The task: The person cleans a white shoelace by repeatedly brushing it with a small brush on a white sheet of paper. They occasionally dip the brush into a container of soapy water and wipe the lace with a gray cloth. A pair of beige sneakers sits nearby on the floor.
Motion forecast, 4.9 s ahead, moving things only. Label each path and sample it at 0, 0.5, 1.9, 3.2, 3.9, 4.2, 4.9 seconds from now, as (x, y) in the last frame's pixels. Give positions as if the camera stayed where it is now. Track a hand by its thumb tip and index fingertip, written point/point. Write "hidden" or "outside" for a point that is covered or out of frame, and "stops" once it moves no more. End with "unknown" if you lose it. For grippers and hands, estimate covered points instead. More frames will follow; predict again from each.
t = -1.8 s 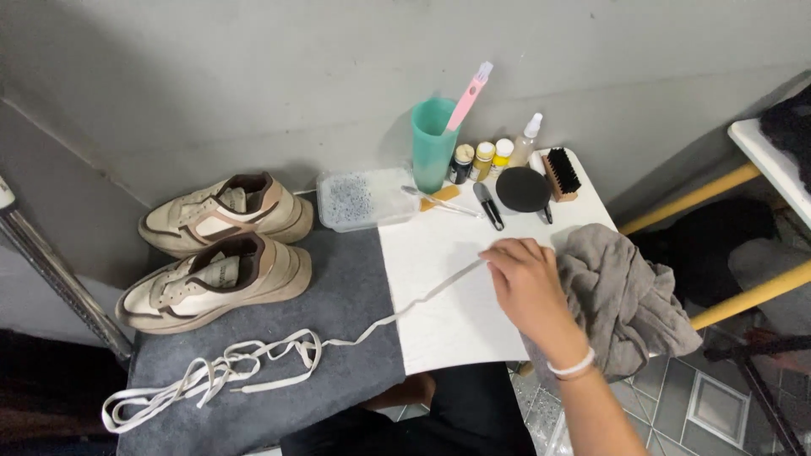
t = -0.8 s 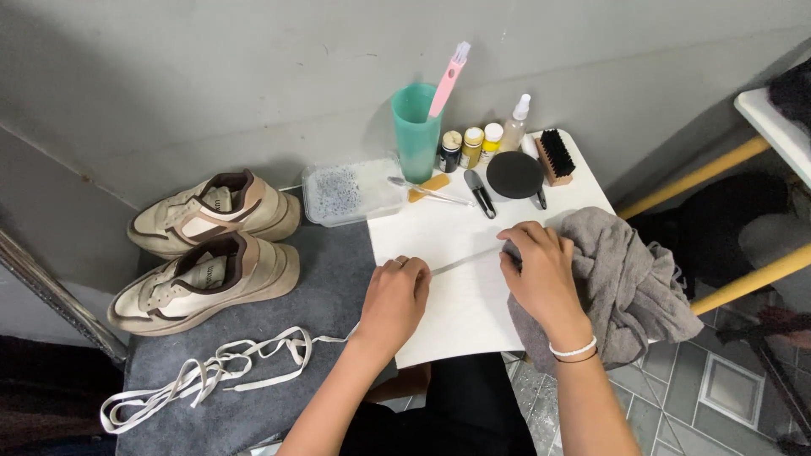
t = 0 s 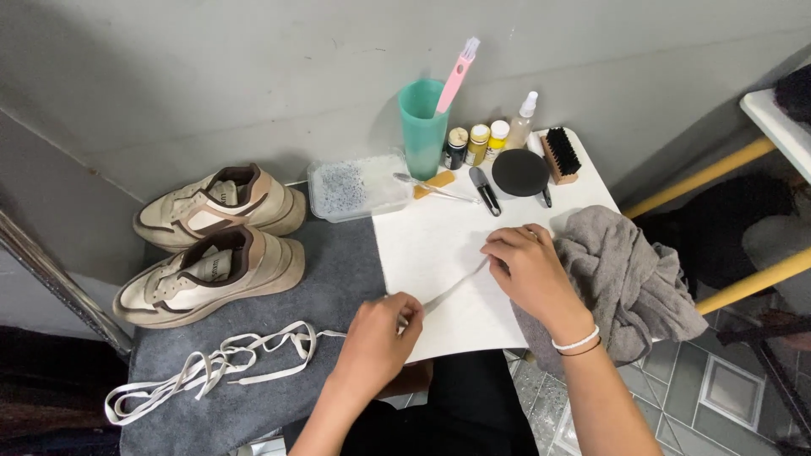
white shoelace: (433, 304) (424, 308) (399, 298) (410, 336) (417, 312) (422, 304) (417, 305)
left hand: (418, 317)/(423, 317) (410, 322)/(411, 311) (376, 306)/(388, 332) (395, 362)/(390, 349) (408, 346)/(411, 325) (410, 342)/(414, 321) (404, 329)/(410, 315)
right hand: (493, 259)/(484, 256) (497, 245)/(490, 254) (485, 244)/(476, 247) (456, 307)/(441, 278) (470, 295)/(443, 281) (454, 258)/(437, 242) (451, 195)/(446, 193)

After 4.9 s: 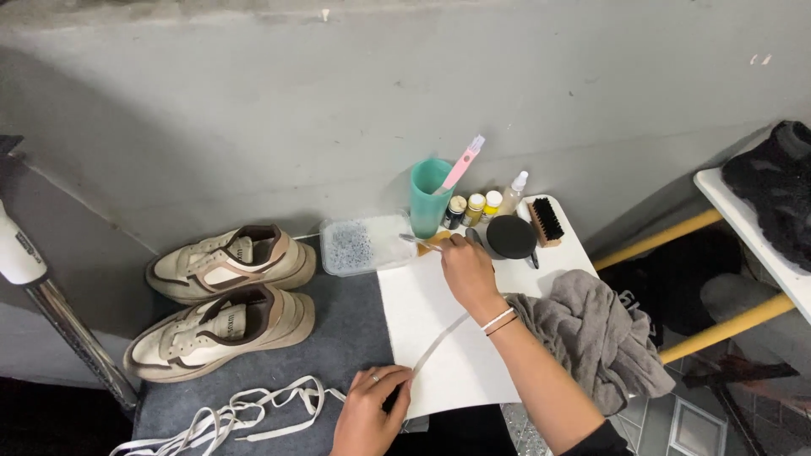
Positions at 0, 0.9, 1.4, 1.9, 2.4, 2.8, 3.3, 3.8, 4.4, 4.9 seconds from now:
white shoelace: (421, 361) (421, 362) (421, 362) (420, 363) (420, 362) (417, 363) (413, 378) (417, 370) (422, 367) (424, 365)
small clear-handled toothbrush: (431, 246) (392, 237) (388, 238) (391, 229) (390, 232) (434, 254) (508, 326) (492, 340) (458, 352) (463, 348)
left hand: (408, 385)/(413, 370) (408, 386)/(415, 374) (408, 386)/(414, 374) (408, 386)/(413, 373) (409, 387)/(414, 374) (410, 388)/(413, 371) (434, 331)/(451, 319) (427, 367)/(448, 322) (420, 393)/(445, 323) (423, 393)/(447, 326)
right hand: (450, 253)/(445, 251) (429, 241)/(411, 242) (424, 242)/(411, 248) (432, 242)/(416, 243) (430, 243)/(410, 243) (448, 266)/(433, 254) (526, 354)/(514, 335) (513, 365)/(500, 345) (482, 371)/(465, 350) (486, 369)/(471, 350)

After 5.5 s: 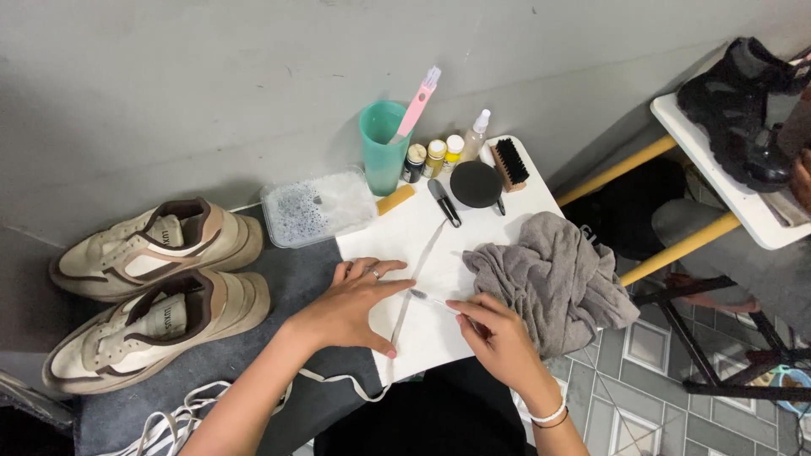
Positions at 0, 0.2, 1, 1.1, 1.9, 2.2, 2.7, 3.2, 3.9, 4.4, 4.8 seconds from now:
white shoelace: (398, 329) (397, 331) (394, 344) (394, 345) (395, 345) (396, 344) (396, 345) (397, 347) stops
small clear-handled toothbrush: (441, 300) (435, 307) (439, 314) (430, 326) (431, 327) (441, 313) (431, 320) (440, 310) (442, 303) (427, 334) (432, 334)
left hand: (393, 358)/(416, 285) (393, 359)/(417, 286) (395, 376)/(411, 289) stops
right hand: (462, 322)/(446, 301) (455, 325)/(440, 308) (458, 331)/(445, 325) (454, 338)/(441, 333) (451, 341)/(436, 337) (458, 335)/(445, 329) (451, 335)/(441, 331) (460, 328)/(447, 324) (458, 324)/(448, 317) (452, 344)/(439, 344) (453, 344)/(441, 344)

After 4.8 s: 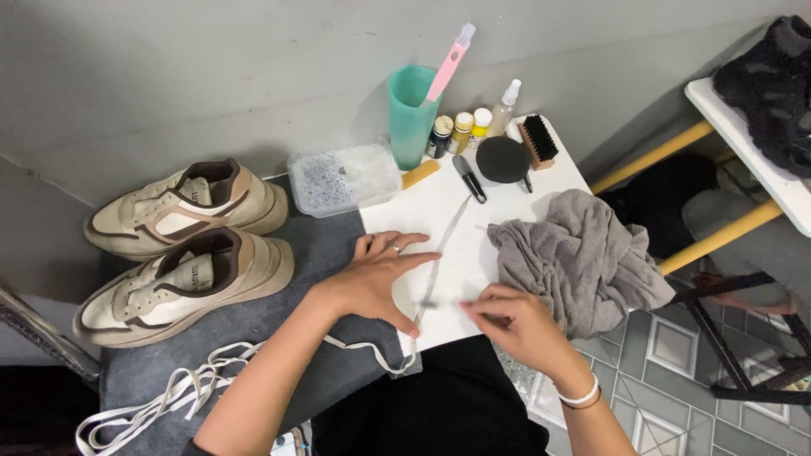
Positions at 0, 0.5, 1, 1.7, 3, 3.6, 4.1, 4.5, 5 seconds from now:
small clear-handled toothbrush: (455, 305) (463, 286) (454, 301) (466, 292) (454, 302) (457, 299) (461, 289) (464, 285) (459, 291)
right hand: (476, 316)/(463, 316) (476, 301)/(467, 291) (471, 314)/(457, 301) (482, 308)/(466, 305) (470, 315)/(456, 303) (472, 313)/(459, 301) (474, 308)/(462, 295) stops

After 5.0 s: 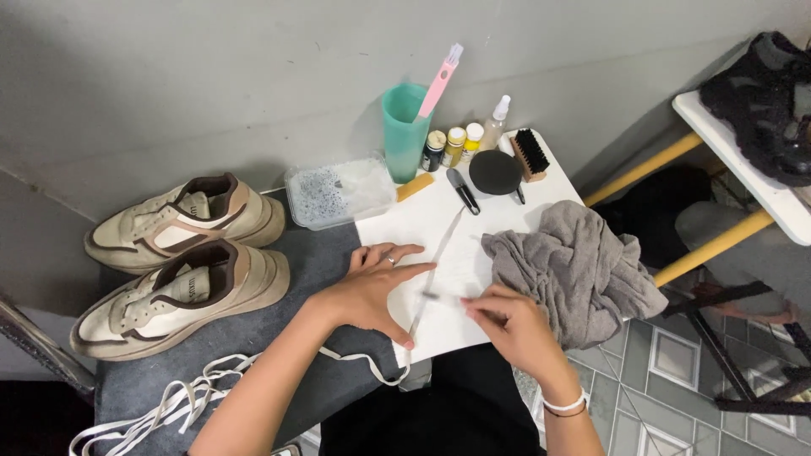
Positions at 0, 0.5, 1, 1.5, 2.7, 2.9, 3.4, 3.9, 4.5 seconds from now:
small clear-handled toothbrush: (455, 300) (454, 309) (453, 306) (449, 321) (452, 308) (454, 304) (448, 322) stops
right hand: (469, 314)/(458, 301) (469, 326)/(456, 314) (466, 320)/(458, 315) (461, 331)/(451, 322) (464, 322)/(453, 310) (467, 319)/(456, 307) (461, 333)/(450, 327) (464, 332)/(453, 322) (469, 329)/(455, 321)

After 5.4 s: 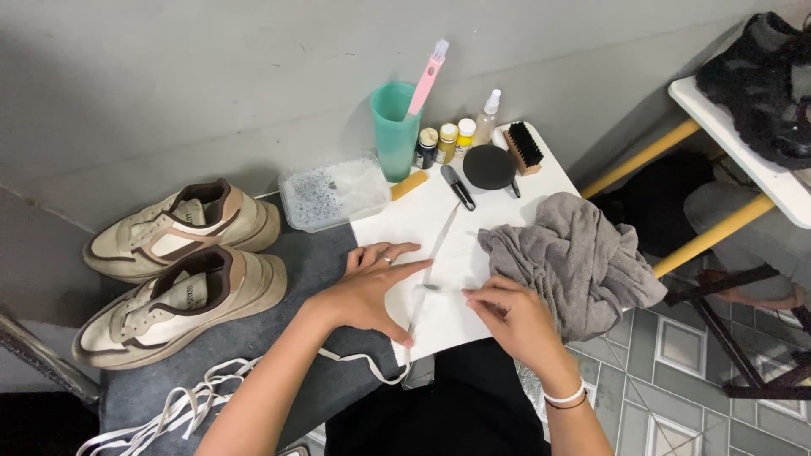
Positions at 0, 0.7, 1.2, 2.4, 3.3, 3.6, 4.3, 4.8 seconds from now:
small clear-handled toothbrush: (456, 291) (453, 303) (450, 309) (459, 285) (448, 309) (456, 300) (450, 303) (448, 313)
right hand: (473, 304)/(462, 302) (473, 315)/(459, 315) (470, 319)/(457, 318) (477, 302)/(461, 299) (461, 325)/(449, 313) (468, 314)/(459, 305) (470, 318)/(457, 319) (461, 326)/(449, 316)

